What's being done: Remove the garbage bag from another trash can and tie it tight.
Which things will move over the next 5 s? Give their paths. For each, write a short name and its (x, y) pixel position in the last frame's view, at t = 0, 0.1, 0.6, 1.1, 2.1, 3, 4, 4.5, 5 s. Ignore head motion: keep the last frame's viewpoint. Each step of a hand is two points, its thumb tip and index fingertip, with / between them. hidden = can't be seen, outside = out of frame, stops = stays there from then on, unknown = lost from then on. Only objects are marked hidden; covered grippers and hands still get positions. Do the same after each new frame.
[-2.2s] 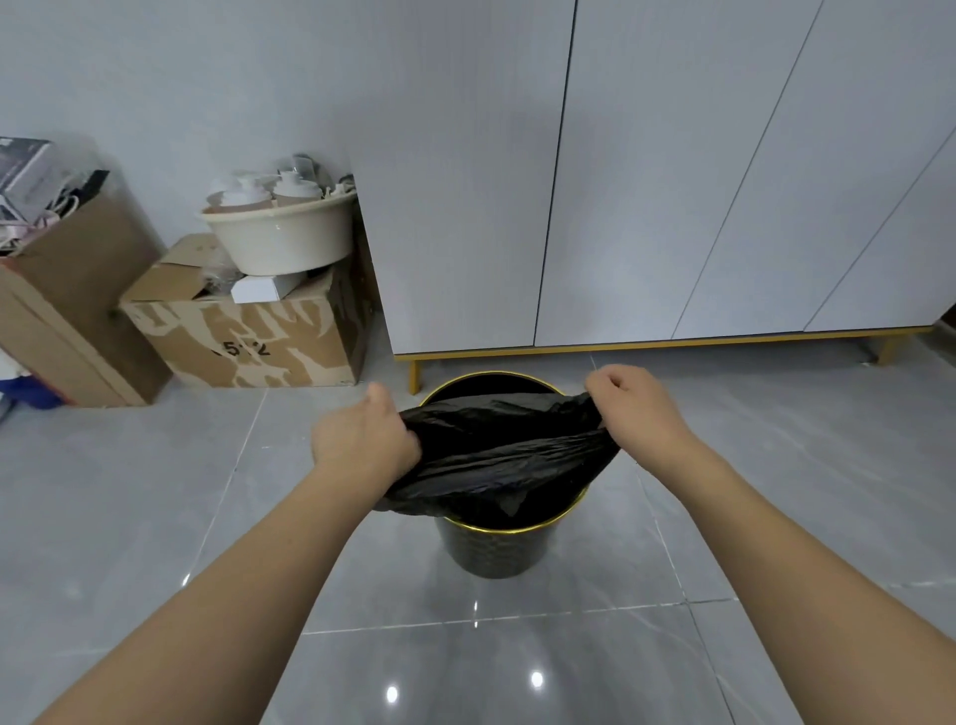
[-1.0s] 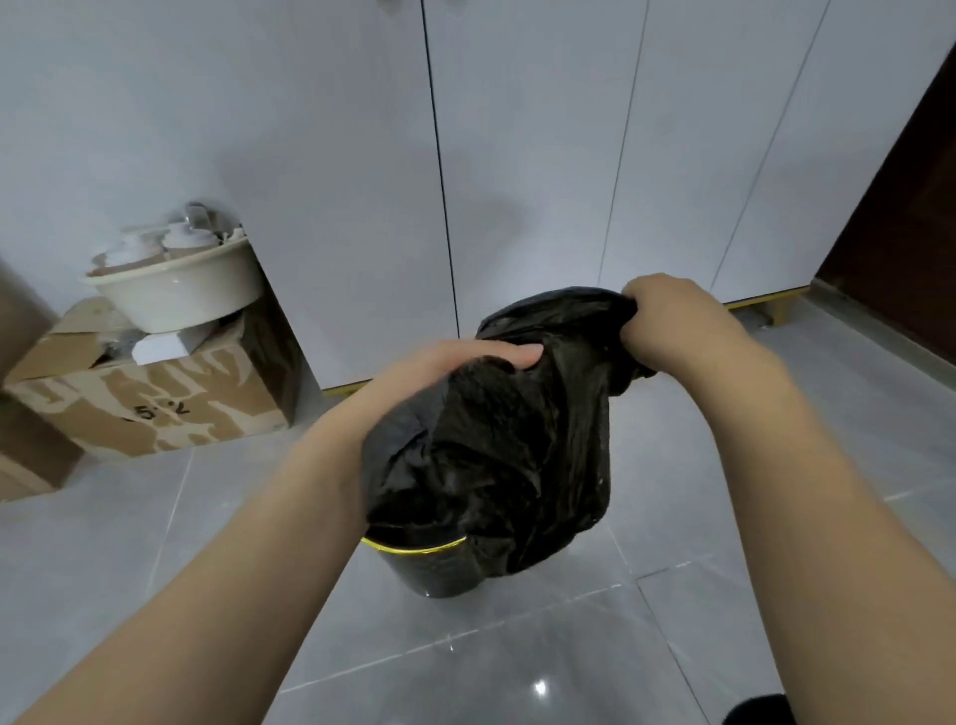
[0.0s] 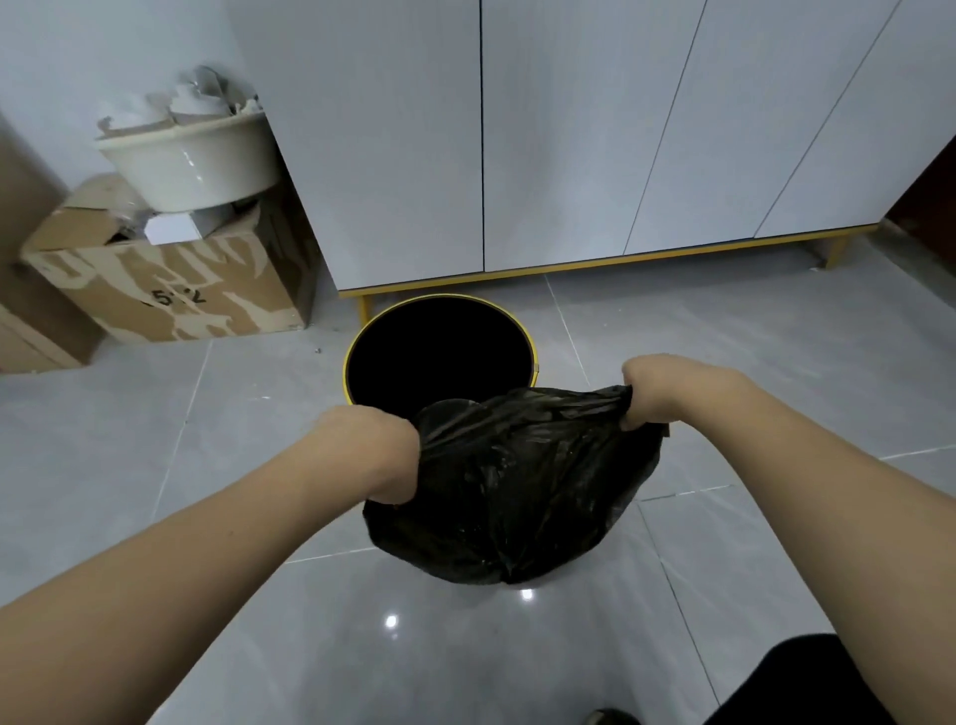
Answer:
black garbage bag: (508, 486) (522, 488) (495, 506) (475, 562) (529, 528) (547, 488) (566, 480) (563, 500) (564, 498)
left hand: (396, 466)/(384, 468) (462, 460)/(435, 429) (450, 486)/(435, 490) (437, 568)/(431, 555) (448, 529)/(459, 551) (491, 526)/(485, 525) (520, 528)/(510, 529) (497, 503)/(488, 514) (508, 487)/(511, 502)
right hand: (629, 426)/(643, 408) (600, 430)/(610, 395) (625, 433)/(608, 345) (596, 476)/(602, 484) (610, 503)/(630, 510) (623, 461)/(612, 476) (576, 484)/(559, 460) (552, 539)/(573, 539) (571, 517)/(570, 511)

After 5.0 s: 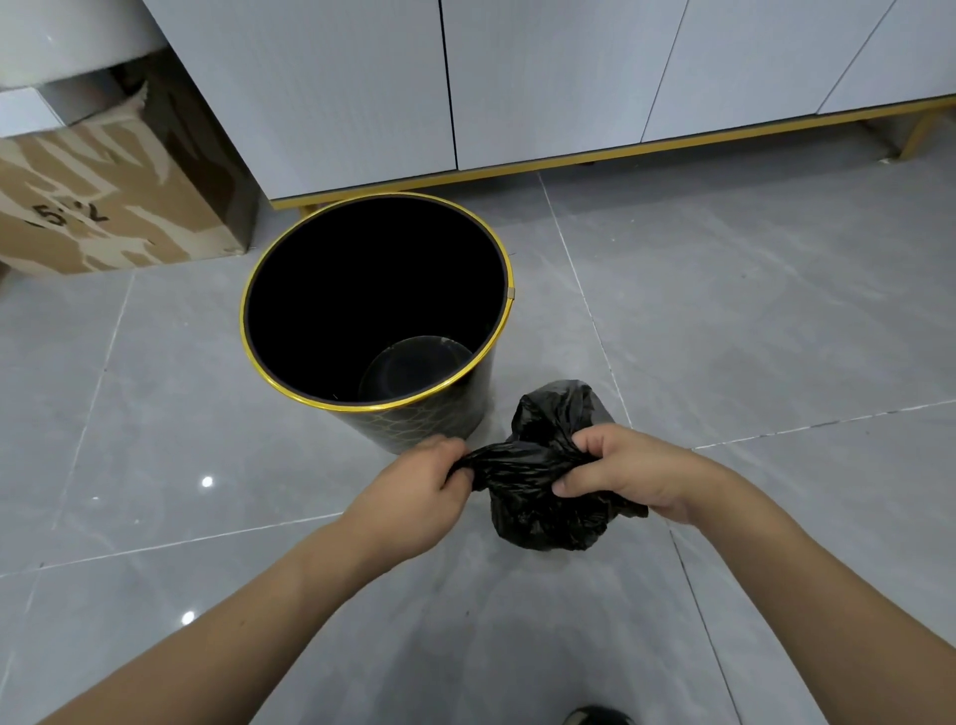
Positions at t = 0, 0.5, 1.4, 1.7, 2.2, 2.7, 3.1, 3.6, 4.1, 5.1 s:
black garbage bag: (547, 471) (552, 481) (543, 481) (548, 480) (549, 482) (563, 467) (564, 469) (559, 476) (559, 502) (555, 483)
left hand: (472, 458)/(475, 477) (500, 446)/(513, 450) (503, 434)/(515, 447) (510, 413)/(526, 418) (517, 415)/(527, 422) (523, 439)/(511, 399) (529, 437)/(542, 438) (522, 443)/(532, 427) (509, 454)/(549, 459) (510, 435)/(519, 445)
right hand: (555, 496)/(554, 487) (536, 535)/(565, 520) (600, 463)/(575, 443) (595, 466)/(573, 458) (591, 465)/(561, 420) (586, 435)/(569, 434) (592, 440)/(544, 398) (582, 437)/(572, 452) (568, 470)/(564, 459) (590, 403)/(575, 426)

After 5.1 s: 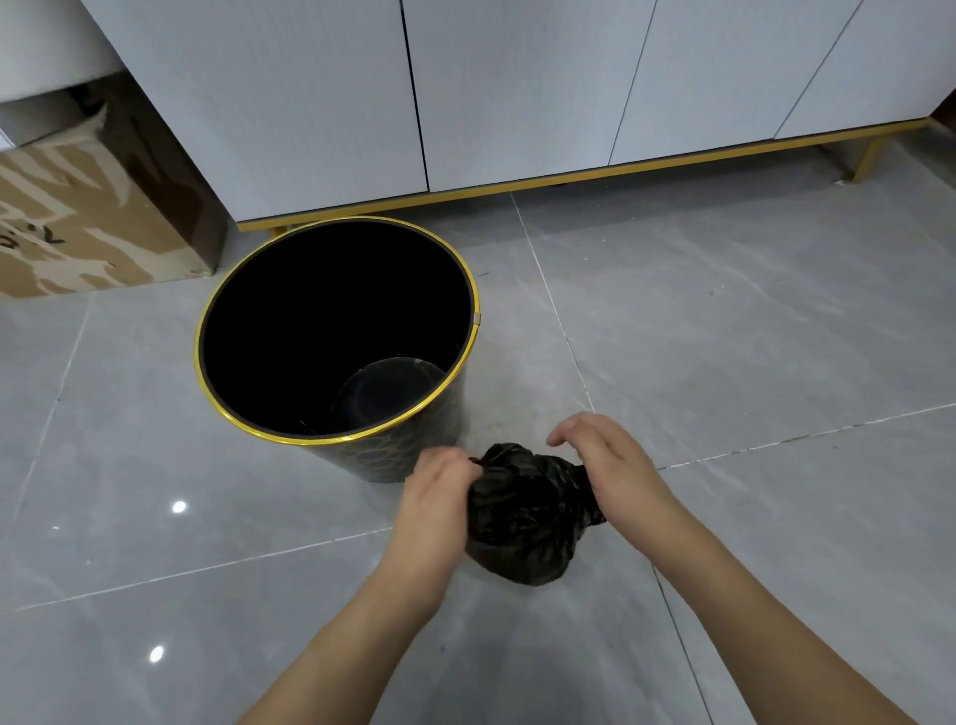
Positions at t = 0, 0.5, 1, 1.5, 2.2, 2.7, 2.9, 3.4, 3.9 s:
black garbage bag: (526, 513) (509, 511) (488, 531) (514, 524) (508, 526) (522, 552) (516, 528) (516, 517) (519, 519)
left hand: (479, 464)/(488, 475) (442, 489)/(432, 510) (458, 505)/(415, 548) (505, 557)/(494, 566) (462, 503)/(456, 510) (463, 481)/(464, 481) (461, 491)/(471, 495) (459, 467)/(474, 459) (476, 461)/(489, 463)
right hand: (560, 429)/(546, 452) (582, 448)/(630, 492) (555, 507)/(617, 513) (538, 477)/(517, 478) (550, 517)/(526, 504) (503, 514)/(515, 510) (517, 507)/(526, 483) (530, 502)/(527, 492) (541, 497)/(533, 483)

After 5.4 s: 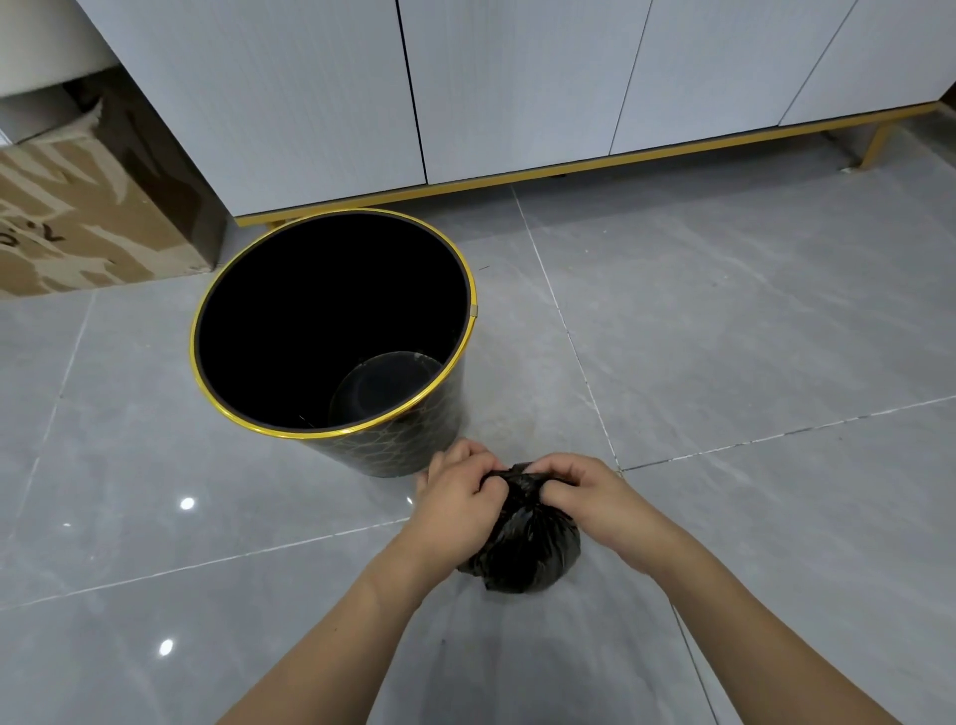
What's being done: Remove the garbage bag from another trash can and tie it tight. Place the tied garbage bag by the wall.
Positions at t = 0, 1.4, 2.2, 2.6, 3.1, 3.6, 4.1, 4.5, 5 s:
black garbage bag: (526, 532) (518, 504) (514, 502) (546, 485) hidden hidden hidden hidden hidden
left hand: (495, 473)/(511, 482) (447, 477)/(461, 485) (457, 462)/(463, 461) (494, 445)/(511, 443) unknown
right hand: (536, 493)/(515, 486) (553, 446)/(537, 447) (549, 444)/(555, 435) (583, 429)/(567, 436) unknown

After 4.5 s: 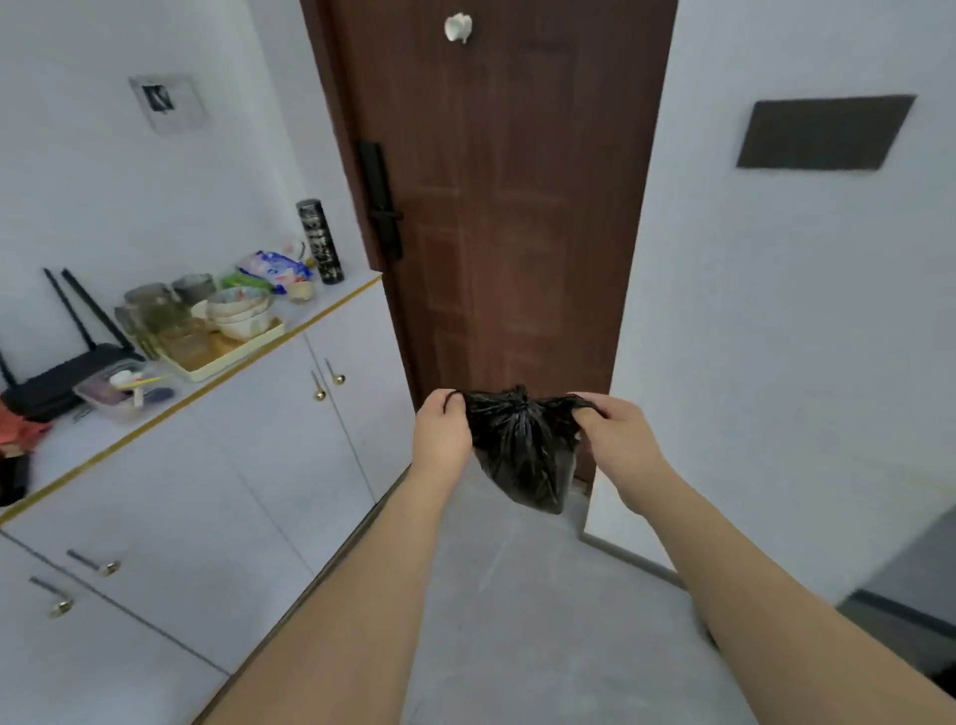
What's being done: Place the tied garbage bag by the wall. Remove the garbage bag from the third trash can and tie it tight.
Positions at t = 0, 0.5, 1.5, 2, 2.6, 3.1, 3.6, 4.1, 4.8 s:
black garbage bag: (526, 445) (713, 436) (687, 602) (681, 610) (681, 610) hidden hidden hidden hidden
left hand: (456, 396)/(472, 405) (655, 398)/(665, 406) (662, 574)/(667, 580) (669, 546)/(661, 543) (648, 421)/(627, 409) (458, 351)/(423, 322) outside unknown
right hand: (578, 411)/(551, 413) (768, 426)/(751, 414) (712, 600)/(701, 595) (716, 565)/(718, 558) (716, 421)/(701, 398) (548, 353)/(533, 311) (186, 545)/(169, 470) unknown

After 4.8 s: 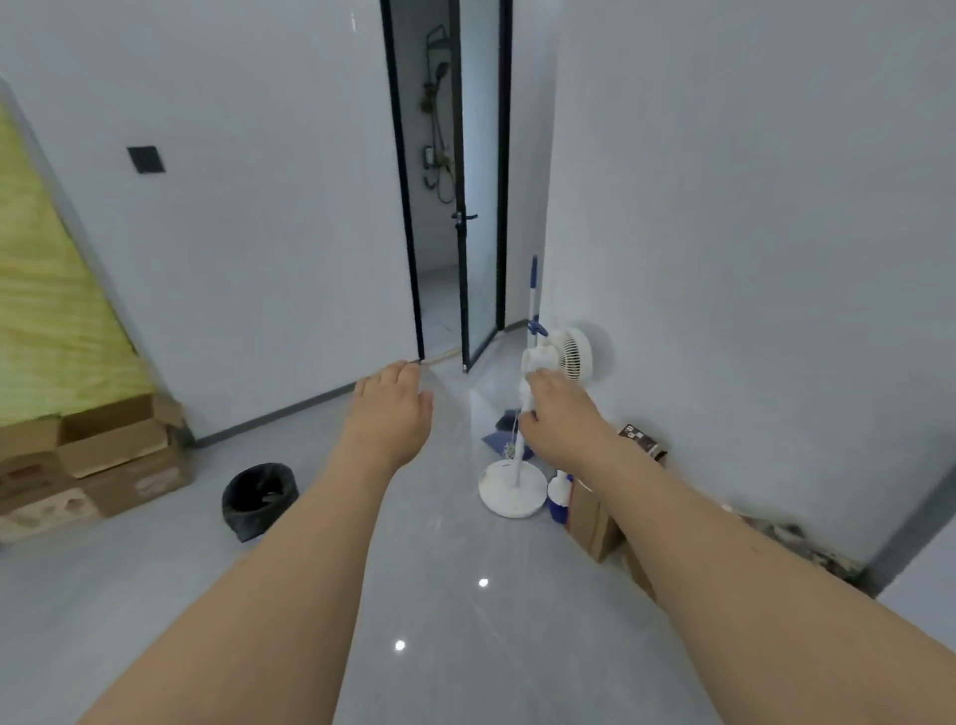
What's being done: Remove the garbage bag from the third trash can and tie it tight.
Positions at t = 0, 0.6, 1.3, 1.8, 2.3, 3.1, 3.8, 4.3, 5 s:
black garbage bag: (258, 498) (258, 498) (258, 498) (258, 498) (258, 498) (256, 493) (249, 483) (256, 463) (322, 457)
left hand: (422, 391)/(411, 370) (272, 391)/(263, 380) (226, 371)/(221, 369) (190, 365)/(188, 364) (204, 479)/(207, 490) (222, 516)/(227, 514) (218, 471)/(219, 470) (223, 445)/(226, 444) (306, 437)/(302, 437)
right hand: (529, 413)/(531, 389) (348, 391)/(352, 366) (282, 372)/(288, 360) (243, 360)/(253, 354) (289, 465)/(295, 474) (286, 503)/(282, 502) (283, 458)/(274, 457) (292, 432)/(285, 429) (354, 425)/(352, 429)

